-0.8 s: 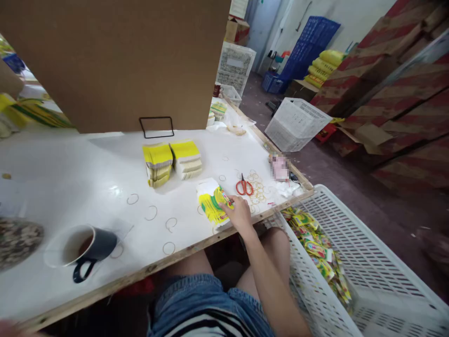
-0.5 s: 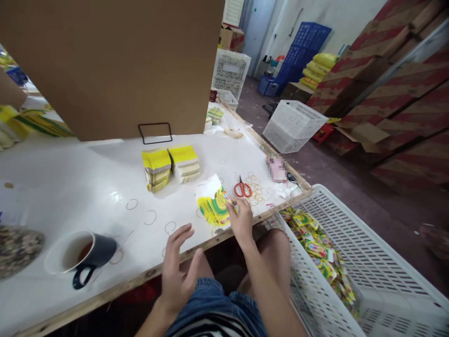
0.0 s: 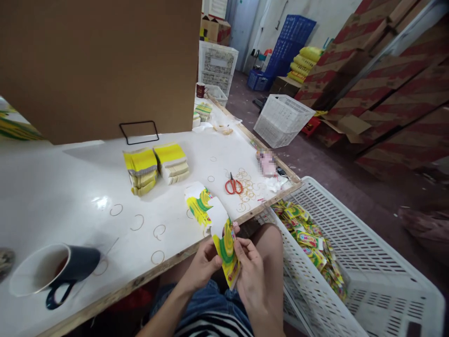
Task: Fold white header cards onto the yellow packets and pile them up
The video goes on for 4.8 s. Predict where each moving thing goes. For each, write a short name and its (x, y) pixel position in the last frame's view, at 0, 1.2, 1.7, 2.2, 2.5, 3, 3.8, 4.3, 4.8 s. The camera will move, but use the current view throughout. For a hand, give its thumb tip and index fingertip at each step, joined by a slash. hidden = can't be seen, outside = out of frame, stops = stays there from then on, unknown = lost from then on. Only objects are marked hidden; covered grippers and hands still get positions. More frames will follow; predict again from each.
clear jar with tan lid: (5, 263) hidden outside (18, 136) stops
yellow packet with white header: (226, 245) (249, 243) (248, 244) (225, 252) (225, 263) (234, 253) (242, 263) (240, 259) (244, 266)
right hand: (234, 243)/(233, 243) (258, 235)/(262, 229) (257, 238)/(261, 232) (234, 239)/(238, 241) (229, 247)/(233, 256) (244, 242)/(240, 247) (252, 241)/(252, 227) (245, 246)/(243, 234) (248, 244)/(243, 239)

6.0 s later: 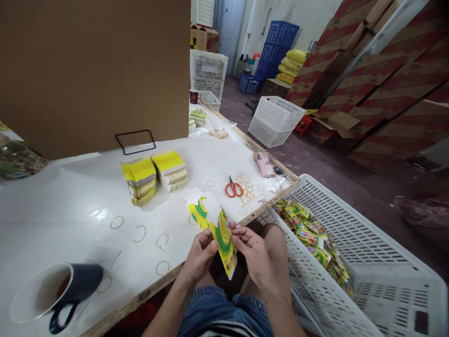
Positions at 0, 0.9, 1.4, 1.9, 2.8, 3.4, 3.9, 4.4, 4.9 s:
yellow packet with white header: (224, 243) (233, 241) (244, 268) (240, 261) (247, 260) (248, 256) (342, 206) hidden hidden
yellow packet with white header: (199, 211) (199, 211) (199, 211) (199, 211) (199, 211) (199, 211) (199, 211) (205, 211) (225, 213)
left hand: (217, 242)/(229, 227) (231, 241)/(220, 224) (242, 263)/(237, 243) (238, 259)/(237, 235) (246, 257)/(244, 238) (244, 254)/(246, 241) outside/(206, 304) unknown
right hand: (231, 237)/(230, 236) (239, 234)/(241, 227) (248, 241)/(246, 248) (255, 244)/(245, 241) (252, 242)/(248, 239) (252, 243)/(249, 241) (303, 217)/(304, 211) (213, 217)/(215, 207) (232, 217)/(233, 219)

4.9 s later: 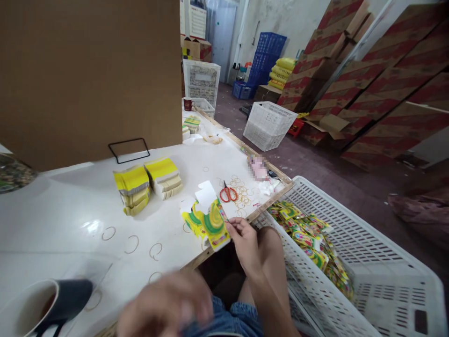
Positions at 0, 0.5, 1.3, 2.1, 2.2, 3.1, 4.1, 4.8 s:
yellow packet with white header: (214, 220) (229, 252) (232, 248) (238, 261) (239, 261) (241, 264) hidden hidden
yellow packet with white header: (195, 220) (195, 220) (195, 220) (195, 220) (195, 220) (195, 220) (199, 216) (217, 239)
right hand: (226, 223)/(227, 225) (235, 251)/(235, 250) (236, 246)/(237, 244) (246, 242)/(246, 223) (245, 242)/(246, 222) (243, 244)/(240, 234) (212, 220)/(212, 211) (228, 236)/(228, 233)

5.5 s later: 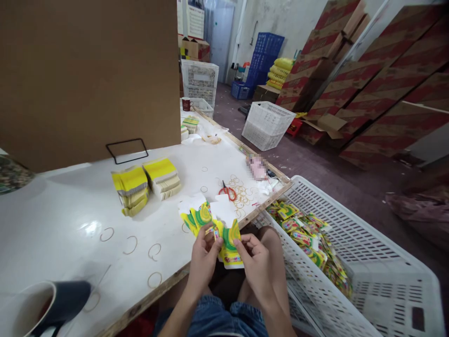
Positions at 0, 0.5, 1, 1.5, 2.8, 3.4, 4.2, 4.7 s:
yellow packet with white header: (228, 238) (237, 263) (239, 264) (238, 261) (240, 257) (275, 222) hidden hidden
left hand: (223, 238)/(216, 224) (234, 260)/(230, 241) (236, 260)/(235, 236) (236, 260)/(234, 232) (233, 256)/(236, 242) (222, 276)/(225, 262) unknown
right hand: (234, 241)/(233, 243) (243, 244)/(239, 239) (253, 239)/(240, 239) (242, 248)/(241, 235) (247, 241)/(244, 240) (285, 229)/(285, 226) (239, 229)/(238, 229) (230, 229)/(226, 230)

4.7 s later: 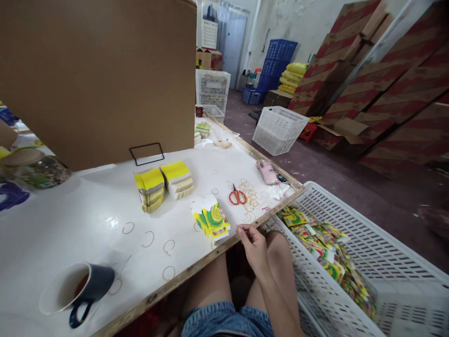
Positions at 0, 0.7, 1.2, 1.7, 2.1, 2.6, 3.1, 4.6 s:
yellow packet with white header: (216, 218) (217, 216) (219, 240) (226, 251) (233, 241) (244, 263) (246, 264) hidden
right hand: (240, 229)/(237, 229) (225, 222)/(225, 220) (231, 242)/(232, 236) (231, 251)/(229, 244) (238, 247)/(239, 251) (249, 248)/(243, 243) (257, 241)/(247, 238) (219, 221)/(217, 215)

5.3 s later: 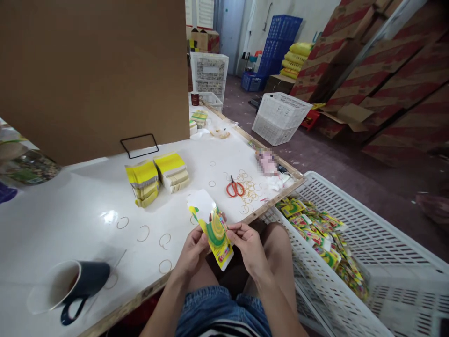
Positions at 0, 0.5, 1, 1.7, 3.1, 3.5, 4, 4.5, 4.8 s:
yellow packet with white header: (217, 235) (220, 233) (228, 243) (230, 250) hidden hidden hidden hidden hidden
yellow packet with white header: (195, 210) (195, 210) (195, 210) (195, 210) (207, 210) (211, 225) (219, 234) (219, 242) (218, 240)
left hand: (208, 234)/(218, 221) (217, 231)/(221, 225) (225, 243)/(219, 221) (229, 248)/(227, 228) (214, 237)/(211, 219) (208, 235)/(211, 221) (215, 240)/(222, 228) (212, 242)/(222, 230) (215, 235)/(219, 229)
right hand: (227, 231)/(227, 229) (226, 238)/(225, 238) (234, 237)/(234, 218) (241, 234)/(233, 231) (215, 213)/(214, 207) (224, 225)/(226, 221) (229, 235)/(229, 228) (227, 242)/(226, 236) (225, 242)/(224, 244)

